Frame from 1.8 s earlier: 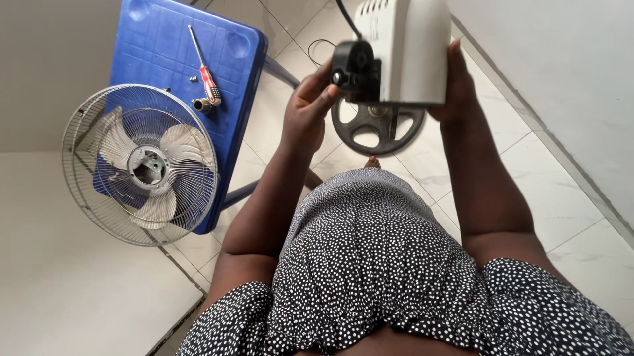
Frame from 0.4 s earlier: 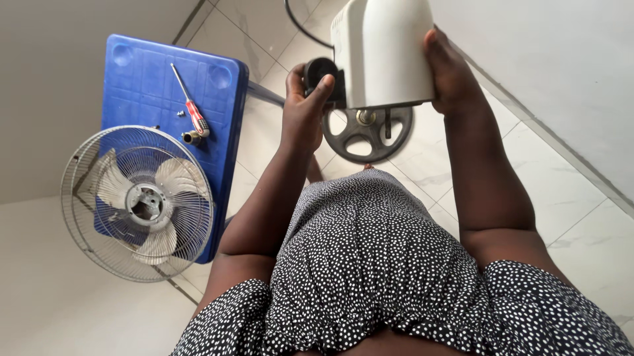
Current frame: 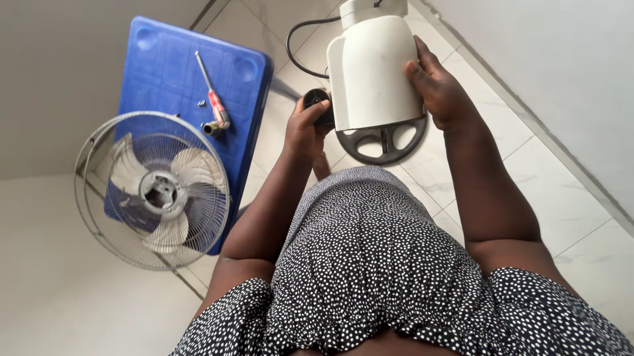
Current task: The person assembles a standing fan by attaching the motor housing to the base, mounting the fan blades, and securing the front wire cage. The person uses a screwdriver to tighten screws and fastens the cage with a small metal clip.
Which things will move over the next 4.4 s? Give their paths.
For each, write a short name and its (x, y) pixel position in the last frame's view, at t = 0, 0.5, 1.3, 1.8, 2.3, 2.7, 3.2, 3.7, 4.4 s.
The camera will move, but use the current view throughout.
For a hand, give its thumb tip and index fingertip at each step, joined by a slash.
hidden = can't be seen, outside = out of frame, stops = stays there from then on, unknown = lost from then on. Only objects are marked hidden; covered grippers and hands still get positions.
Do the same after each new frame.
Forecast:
cream fan motor housing: (374, 71) (351, 92) (288, 102) (293, 96) (298, 98) (296, 98) (288, 91) (277, 100) (214, 49)
short metal pole collar: (211, 128) (211, 128) (211, 128) (211, 128) (211, 128) (211, 128) (211, 128) (211, 128) (243, 177)
left hand: (324, 103)/(323, 91) (310, 132)/(305, 123) (247, 146)/(244, 140) (269, 133)/(265, 137) (281, 132)/(268, 135) (278, 133)/(261, 132) (271, 144)/(261, 138) (284, 171)/(284, 172) (265, 177)/(258, 174)
right hand: (411, 63)/(413, 38) (365, 92)/(364, 66) (262, 93)/(271, 77) (271, 82)/(277, 72) (282, 81)/(287, 72) (281, 81)/(287, 72) (278, 85)/(283, 65) (277, 138)/(275, 129) (272, 164)/(271, 160)

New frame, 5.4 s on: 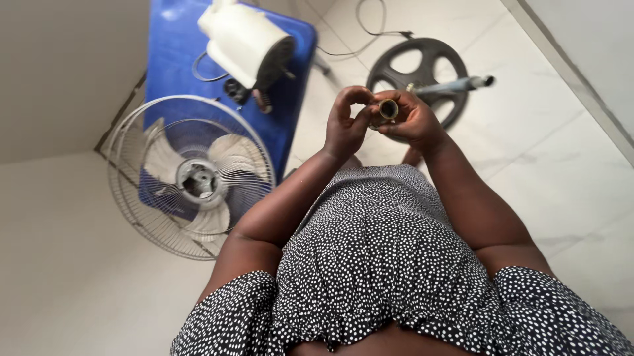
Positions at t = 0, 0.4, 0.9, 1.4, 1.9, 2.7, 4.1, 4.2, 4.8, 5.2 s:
short metal pole collar: (386, 110) (478, 72) (473, 48) (454, 55) (457, 57) (457, 59) (459, 43) (462, 42) (463, 42) (459, 39)
left hand: (375, 108)/(368, 94) (464, 86)/(465, 65) (446, 72)/(447, 43) (434, 62)/(444, 45) (458, 68)/(464, 53) (457, 64)/(466, 52) (463, 42)/(466, 37) (464, 44)/(467, 38) (466, 47)/(469, 32) (464, 40)/(467, 30)
right hand: (383, 131)/(376, 99) (464, 84)/(479, 57) (467, 61)/(475, 40) (450, 67)/(456, 43) (448, 68)/(450, 44) (450, 70)/(458, 48) (453, 48)/(459, 47) (450, 43)/(463, 23) (452, 47)/(458, 34) (452, 45)/(455, 39)

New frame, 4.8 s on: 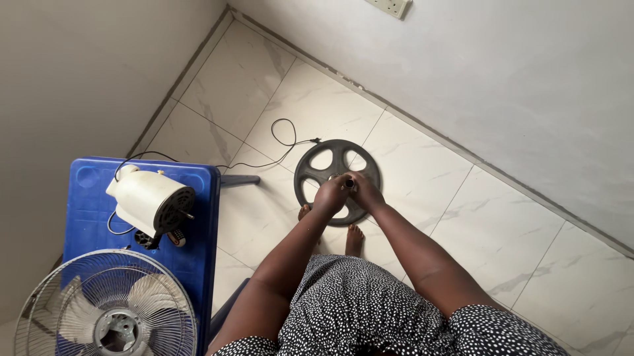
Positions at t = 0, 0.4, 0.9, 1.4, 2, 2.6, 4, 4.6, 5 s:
left hand: (350, 190)/(349, 177) (346, 186)/(347, 176) (340, 184)/(343, 176) (342, 183)/(339, 171) (344, 182)/(340, 170) (345, 184)/(341, 172) (347, 190)/(346, 175) (345, 186)/(342, 178) (351, 191)/(337, 168)

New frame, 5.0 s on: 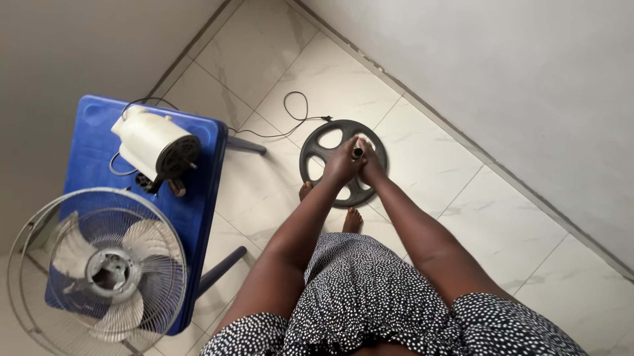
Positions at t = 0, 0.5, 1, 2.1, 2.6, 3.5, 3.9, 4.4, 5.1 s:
cream fan motor housing: (157, 144) (157, 144) (157, 144) (186, 173) (186, 174) (184, 193) (189, 180) (218, 179) (283, 194)
short metal pole collar: (358, 151) (337, 186) (337, 186) (337, 186) (337, 186) (337, 186) (337, 186) hidden hidden
left hand: (367, 162)/(356, 136) (335, 199)/(310, 172) (245, 215)/(213, 201) (117, 194)/(98, 201) (117, 187)/(101, 194) (107, 226)/(101, 224) (99, 209)/(124, 202) (132, 212)/(172, 196) (253, 231)/(286, 219)
right hand: (354, 153)/(356, 136) (335, 199)/(348, 163) (249, 235)/(238, 195) (152, 162)/(162, 178) (147, 167)/(157, 173) (157, 210)/(164, 211) (129, 240)/(133, 217) (168, 281)/(180, 227) (312, 279)/(305, 233)

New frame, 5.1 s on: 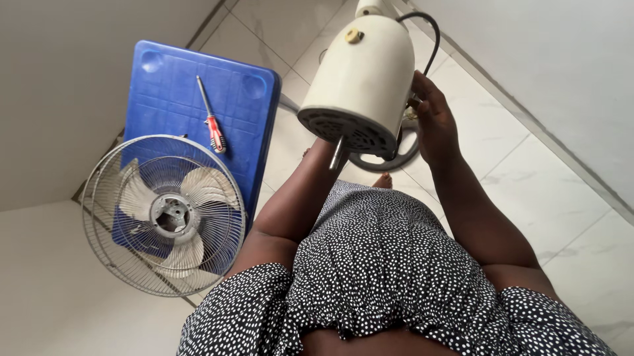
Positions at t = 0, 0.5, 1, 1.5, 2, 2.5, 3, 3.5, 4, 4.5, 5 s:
cream fan motor housing: (359, 81) (375, 51) (390, 45) (399, 50) (397, 64) (398, 71) (400, 71) (401, 68) (411, 61) (452, 58) (455, 60)
left hand: (347, 75)/(382, 68) (366, 59)/(399, 55) (373, 58)/(403, 59) (343, 32)/(369, 40) (357, 56)/(384, 54) (356, 61)/(380, 57) (369, 47)/(400, 52) (357, 50)/(399, 53) (362, 43)/(397, 45) (413, 33)/(405, 13) (437, 38)/(423, 28)
right hand: (423, 105)/(408, 72) (429, 109)/(408, 103) (433, 105)/(411, 100) (443, 112)/(424, 98) (451, 91)/(418, 113) (448, 104)/(415, 121) (440, 126)/(415, 122) (458, 109)/(443, 104) (464, 97)/(452, 60) (517, 64)/(468, 50) (506, 71)/(468, 55)

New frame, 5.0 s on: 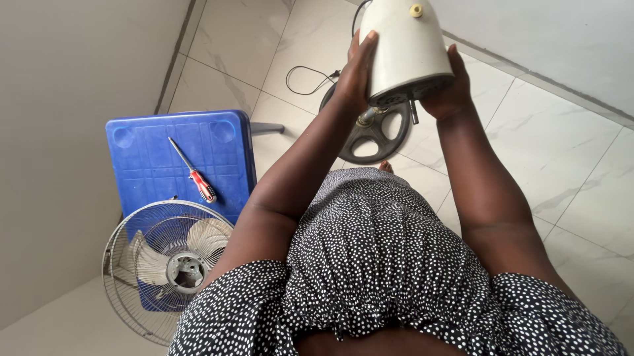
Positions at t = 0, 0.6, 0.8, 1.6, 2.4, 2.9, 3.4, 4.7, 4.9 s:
cream fan motor housing: (404, 49) (399, 52) (399, 53) (398, 60) (397, 66) (392, 63) (393, 60) (383, 49) (389, 43)
left hand: (375, 37)/(365, 28) (374, 47)/(360, 36) (372, 48)/(358, 39) (381, 55)/(367, 44) (378, 59)/(373, 50) (369, 62)/(362, 55) (371, 57)/(367, 49) (370, 43)/(351, 40) (377, 35)/(363, 29)
right hand: (457, 45)/(416, 40) (447, 55)/(410, 48) (446, 56)/(410, 50) (437, 66)/(416, 66) (433, 82)/(417, 81) (434, 64)/(408, 66) (433, 64)/(413, 64) (414, 50)/(412, 39) (411, 49)/(413, 37)

